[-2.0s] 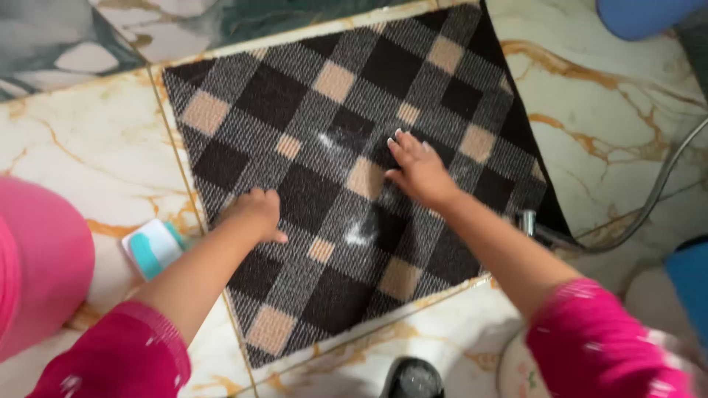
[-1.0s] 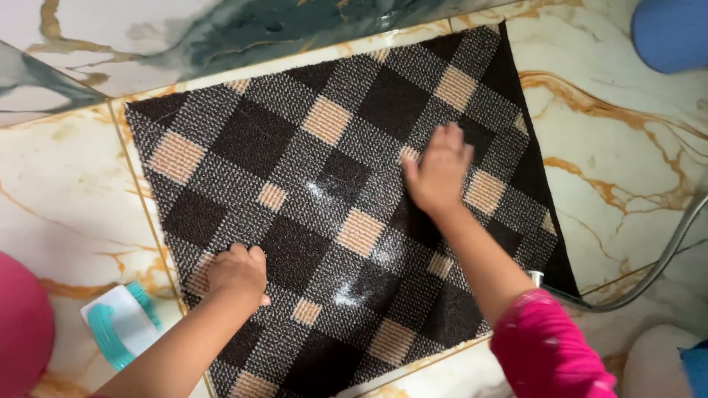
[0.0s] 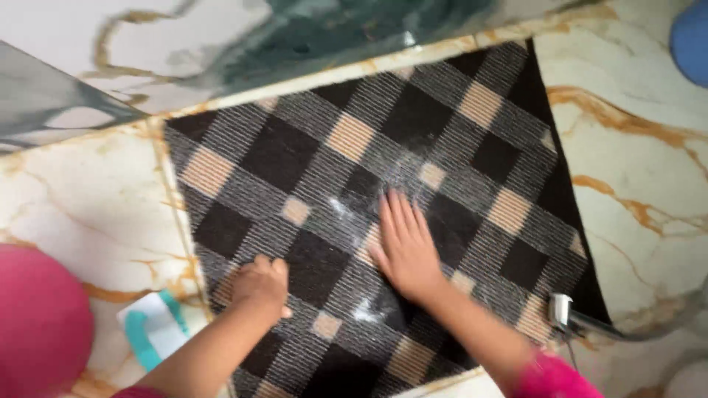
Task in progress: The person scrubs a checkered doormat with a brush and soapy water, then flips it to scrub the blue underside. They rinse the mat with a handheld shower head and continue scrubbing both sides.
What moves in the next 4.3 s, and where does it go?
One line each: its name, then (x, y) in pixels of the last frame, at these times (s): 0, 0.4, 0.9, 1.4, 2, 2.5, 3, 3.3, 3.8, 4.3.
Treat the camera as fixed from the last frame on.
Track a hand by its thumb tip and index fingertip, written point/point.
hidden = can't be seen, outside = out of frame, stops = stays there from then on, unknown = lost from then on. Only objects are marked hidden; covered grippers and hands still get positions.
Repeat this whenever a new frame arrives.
white scrub brush with teal handle: (155, 328) (155, 328) (155, 328) (155, 328) (155, 328) (155, 328) (155, 328) (155, 328) (155, 328) (124, 345)
left hand: (290, 312)/(272, 272) (290, 311)/(271, 270) (291, 309)/(271, 270) (291, 312)/(270, 275) (293, 315)/(275, 279) (291, 318)/(273, 279) (291, 318)/(271, 280) (293, 321)/(273, 281) (295, 318)/(286, 301) outside
right hand: (368, 247)/(386, 200) (367, 219)/(385, 179) (417, 272)/(426, 228) (453, 271)/(462, 231) (459, 210)/(491, 178) (421, 222)/(448, 180) (488, 252)/(500, 251) (476, 302)/(501, 269) (457, 325)/(463, 276) outside/(135, 317)

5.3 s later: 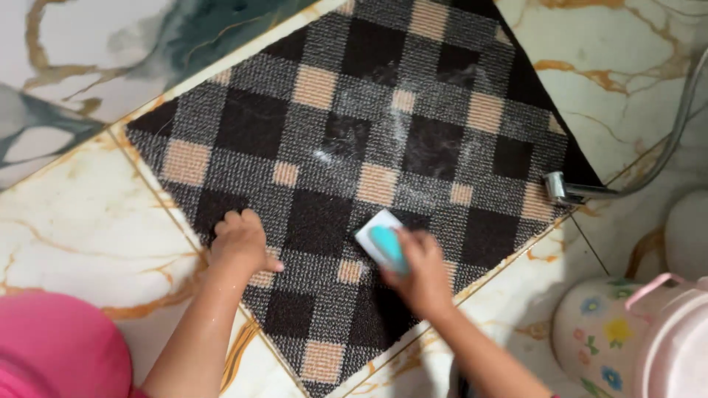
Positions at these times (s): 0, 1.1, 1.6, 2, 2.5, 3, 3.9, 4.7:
white scrub brush with teal handle: (385, 243) (351, 223) (373, 163) (355, 165) (398, 121) (415, 108) (286, 140) (470, 136)
right hand: (383, 271)/(392, 231) (372, 239)/(377, 205) (373, 190)/(386, 157) (367, 162)/(368, 156) (395, 148)/(407, 115) (405, 135)/(412, 108) (295, 168)/(297, 130) (449, 153)/(471, 142)

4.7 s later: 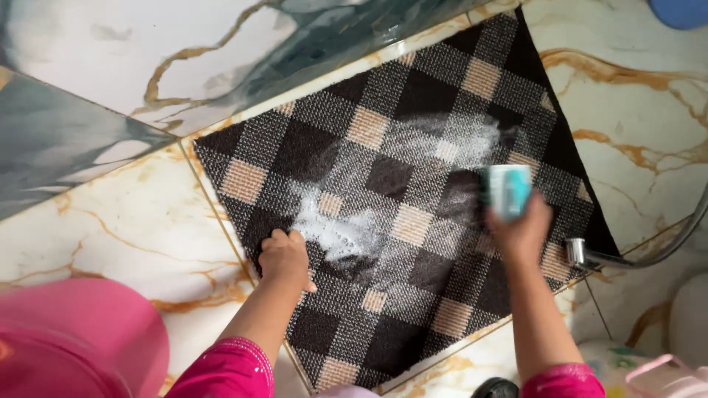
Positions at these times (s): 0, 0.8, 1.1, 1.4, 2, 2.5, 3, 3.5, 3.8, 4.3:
white scrub brush with teal handle: (509, 192) (374, 314) (438, 274) (439, 309) (510, 294) (458, 305) (448, 301) (398, 309) (362, 309) (404, 251)
left hand: (314, 290)/(288, 242) (308, 292)/(283, 234) (294, 280)/(293, 267) (321, 389)/(304, 355) (322, 391)/(305, 350) (323, 393)/(304, 355) (325, 382)/(311, 357) (253, 384)/(239, 378) (263, 382)/(256, 379) (309, 364)/(296, 341)
right hand: (487, 206)/(510, 200) (389, 335)/(389, 307) (424, 293)/(450, 281) (438, 331)/(452, 318) (493, 304)/(504, 297) (438, 325)/(461, 313) (423, 323)/(444, 319) (384, 325)/(408, 321) (372, 332)/(384, 329) (388, 281)/(405, 279)

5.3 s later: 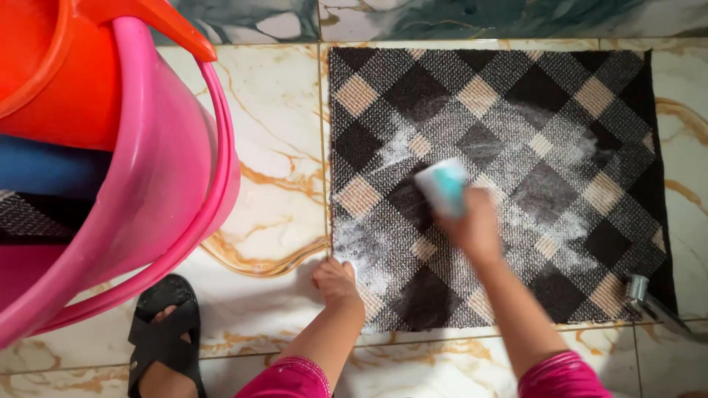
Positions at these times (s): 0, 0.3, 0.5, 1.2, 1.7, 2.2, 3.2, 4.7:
white scrub brush with teal handle: (445, 188) (398, 189) (443, 210) (546, 251) (575, 289) (550, 276) (532, 215) (461, 213)
left hand: (337, 283)/(337, 271) (337, 280)/(338, 270) (338, 281)/(338, 270) (339, 286)/(337, 273) (340, 291)/(336, 269) (347, 308)/(340, 272) (368, 267)/(355, 219) (367, 275)/(357, 223)
right hand: (457, 197)/(451, 205) (393, 213)/(409, 199) (444, 223)/(460, 204) (521, 258)/(545, 266) (543, 295)/(574, 301) (520, 282)/(553, 290) (504, 219)/(540, 224) (445, 236)/(476, 210)

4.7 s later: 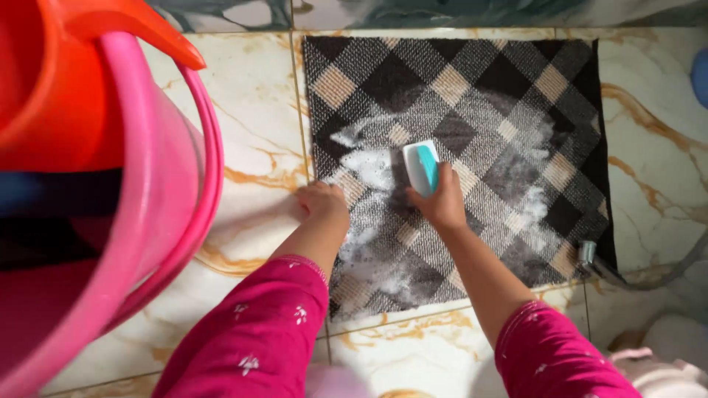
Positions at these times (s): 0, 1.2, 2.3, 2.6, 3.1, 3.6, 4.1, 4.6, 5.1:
white scrub brush with teal handle: (423, 168) (395, 119) (361, 110) (392, 92) (391, 97) (369, 79) (347, 67) (343, 99) (364, 148)
left hand: (338, 234)/(325, 185) (329, 200)/(328, 192) (330, 208)/(328, 195) (329, 212)/(326, 193) (326, 215)/(321, 192) (328, 211)/(324, 196) (327, 214)/(327, 196) (331, 211)/(327, 195) (329, 219)/(324, 196)
right hand: (409, 191)/(437, 165) (406, 144)/(398, 111) (372, 133)/(376, 106) (395, 107)/(406, 103) (412, 102)/(402, 113) (368, 95)/(380, 86) (347, 103)/(360, 68) (345, 135)/(355, 107) (368, 179)/(377, 151)

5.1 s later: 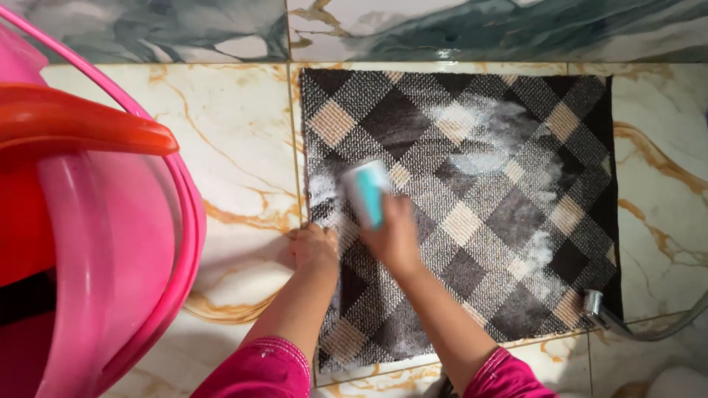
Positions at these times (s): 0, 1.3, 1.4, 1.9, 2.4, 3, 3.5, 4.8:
white scrub brush with teal handle: (368, 193) (359, 331) (389, 295) (370, 310) (362, 296) (479, 230) stops
left hand: (325, 259)/(322, 233) (313, 258)/(312, 234) (312, 257)/(311, 234) (309, 249)/(308, 235) (308, 246)/(305, 233) (302, 275)/(307, 240) (491, 356)/(480, 342) (545, 351)/(542, 345)
right hand: (370, 225)/(382, 196) (376, 337)/(379, 311) (399, 318)/(389, 291) (384, 330)/(381, 295) (381, 311)/(381, 276) (568, 338)/(577, 303) outside outside

